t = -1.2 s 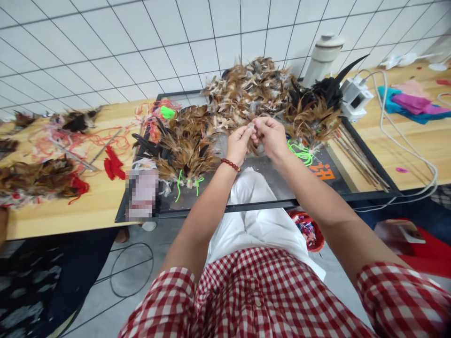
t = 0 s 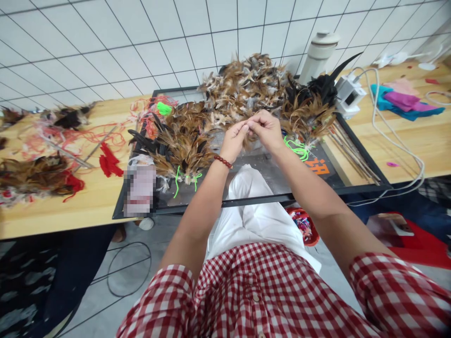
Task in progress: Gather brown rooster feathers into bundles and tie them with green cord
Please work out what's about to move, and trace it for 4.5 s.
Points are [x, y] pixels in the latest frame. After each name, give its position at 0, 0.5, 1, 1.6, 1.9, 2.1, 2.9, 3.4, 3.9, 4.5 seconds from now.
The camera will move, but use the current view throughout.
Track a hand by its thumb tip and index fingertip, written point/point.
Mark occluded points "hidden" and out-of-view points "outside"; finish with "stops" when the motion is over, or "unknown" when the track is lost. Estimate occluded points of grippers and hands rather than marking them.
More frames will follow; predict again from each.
brown feather bundle: [249, 136] [247, 137] [242, 134] [242, 134] [248, 141] [243, 140] [247, 145] [248, 148] [245, 146] [247, 145]
left hand: [253, 122]/[253, 127] [247, 125]/[249, 131] [241, 120]/[242, 130] [240, 119]/[242, 127] [251, 122]/[249, 131] [243, 128]/[244, 133] [247, 133]/[249, 139] [254, 128]/[253, 140] [246, 122]/[247, 129] [243, 117]/[245, 127]
right hand: [242, 120]/[247, 127] [279, 130]/[279, 131] [277, 130]/[280, 130] [277, 122]/[269, 115] [251, 120]/[247, 120] [255, 130]/[251, 133] [252, 138]/[252, 141] [249, 133]/[256, 137] [249, 127]/[254, 124] [244, 128]/[254, 132]

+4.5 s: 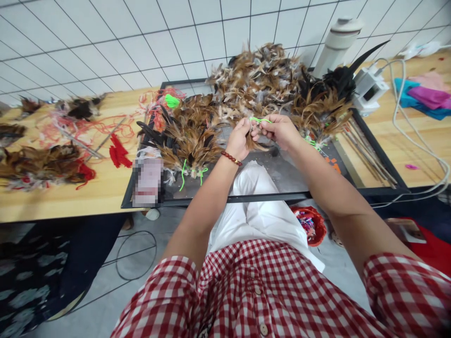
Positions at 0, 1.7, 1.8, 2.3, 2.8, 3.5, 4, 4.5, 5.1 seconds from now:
brown feather bundle: [254, 140] [262, 150] [261, 149] [254, 142] [251, 140] [252, 130] [255, 127] [255, 127] [258, 125]
green cord piece: [259, 121] hidden hidden [255, 124] [249, 123] [254, 122] [256, 121] [255, 124] [258, 121]
left hand: [252, 111]/[254, 121] [274, 137]/[268, 142] [270, 136]/[267, 142] [263, 126]/[261, 132] [256, 123]/[254, 124] [255, 121]/[254, 123] [261, 116]/[256, 118] [261, 119]/[254, 120] [260, 117]/[252, 121]
right hand: [252, 122]/[263, 127] [254, 131]/[264, 130] [257, 127]/[263, 129] [258, 125]/[260, 126] [254, 131]/[256, 130] [256, 129]/[256, 132] [257, 119]/[259, 116] [255, 122]/[253, 121] [259, 117]/[258, 121]

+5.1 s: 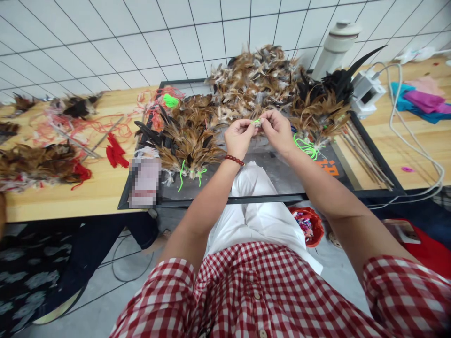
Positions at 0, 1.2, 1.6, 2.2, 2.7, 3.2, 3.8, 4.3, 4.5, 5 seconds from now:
green cord piece: [257, 122] [254, 130] [254, 129] [252, 130] [255, 132] [253, 134] [257, 138] [254, 135] [251, 134] [254, 130]
left hand: [259, 118]/[251, 123] [253, 132]/[256, 127] [258, 130]/[256, 126] [248, 131]/[250, 130] [255, 130]/[252, 130] [254, 134]/[251, 131] [257, 135]/[253, 130] [253, 133]/[251, 128] [250, 133]/[250, 127] [247, 131]/[248, 131]
right hand: [258, 118]/[257, 122] [250, 124]/[257, 130] [248, 127]/[256, 131] [249, 127]/[255, 128] [247, 129]/[256, 131] [254, 137]/[255, 138] [252, 131]/[255, 130] [250, 133]/[253, 132] [248, 135]/[253, 135] [255, 129]/[258, 130]

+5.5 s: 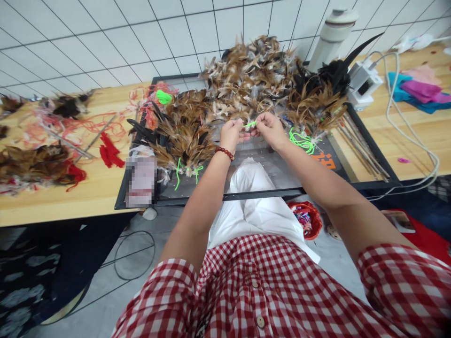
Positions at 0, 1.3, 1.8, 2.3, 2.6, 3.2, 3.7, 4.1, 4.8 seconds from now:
brown feather bundle: [251, 114] [254, 107] [257, 108] [253, 113] [251, 119] [254, 131] [247, 142] [247, 139] [247, 138]
green cord piece: [250, 125] [251, 124] [247, 122] [246, 119] [246, 123] [257, 122] [256, 118] stops
left hand: [245, 120]/[243, 126] [251, 124]/[246, 123] [250, 125]/[247, 121] [248, 121]/[246, 117] [251, 124]/[250, 121] [255, 124]/[253, 122] [257, 120]/[257, 120] [251, 119]/[252, 123] [250, 119]/[252, 125]
right hand: [251, 124]/[256, 123] [248, 120]/[256, 125] [251, 111]/[259, 123] [248, 119]/[252, 116] [246, 122]/[251, 123] [254, 110]/[254, 116] [261, 108]/[258, 112] [251, 112]/[257, 117] [255, 107]/[262, 116]

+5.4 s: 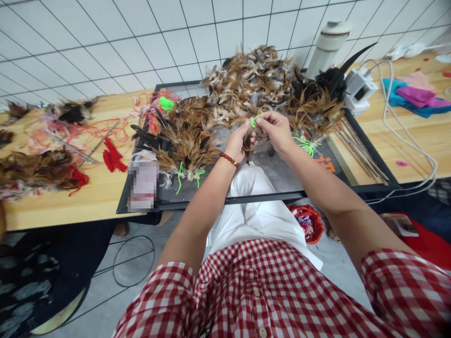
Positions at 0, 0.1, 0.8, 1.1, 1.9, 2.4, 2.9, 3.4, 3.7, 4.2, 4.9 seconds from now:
brown feather bundle: [248, 142] [247, 142] [249, 143] [248, 139] [270, 111] [247, 112] [233, 85] [179, 133] [186, 135] stops
green cord piece: [254, 121] [252, 123] [255, 126] [252, 124] [285, 104] [248, 129] [233, 121] [182, 152] [182, 149] stops
left hand: [254, 120]/[254, 127] [253, 118]/[251, 127] [254, 122]/[249, 131] [250, 118]/[246, 129] [247, 124]/[247, 124] [248, 122]/[246, 125] [225, 99]/[221, 104] [168, 116]/[168, 113] [235, 112]/[233, 107] [240, 121]/[239, 119] [226, 108]/[230, 112]
right hand: [255, 117]/[258, 122] [252, 120]/[257, 125] [255, 121]/[260, 126] [254, 115]/[258, 123] [287, 91]/[283, 102] [247, 132]/[250, 126] [252, 131]/[252, 128] [254, 126]/[253, 123] [254, 129]/[254, 128] [256, 136]/[257, 134] [251, 139]/[252, 139]

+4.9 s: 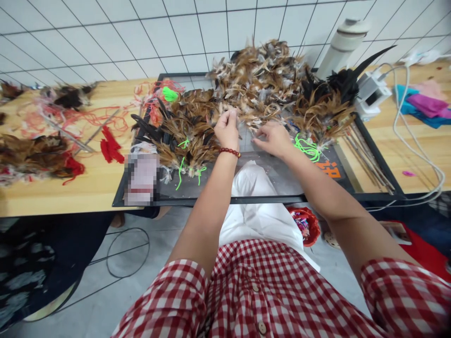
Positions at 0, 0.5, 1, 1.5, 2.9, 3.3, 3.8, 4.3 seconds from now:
brown feather bundle: [227, 110] [252, 120] [255, 124] [259, 124] [258, 136] [256, 133] [255, 129] [261, 129]
left hand: [232, 103]/[236, 108] [263, 116]/[260, 124] [262, 117]/[258, 126] [269, 124]/[266, 132] [262, 121]/[263, 125] [259, 115]/[261, 120] [256, 112]/[257, 116] [264, 123]/[267, 127]
right hand: [256, 138]/[256, 138] [261, 129]/[257, 129] [259, 125]/[263, 124] [262, 123]/[263, 124] [260, 126]/[260, 126] [254, 134]/[257, 132] [257, 127]/[260, 124] [263, 118]/[264, 121]

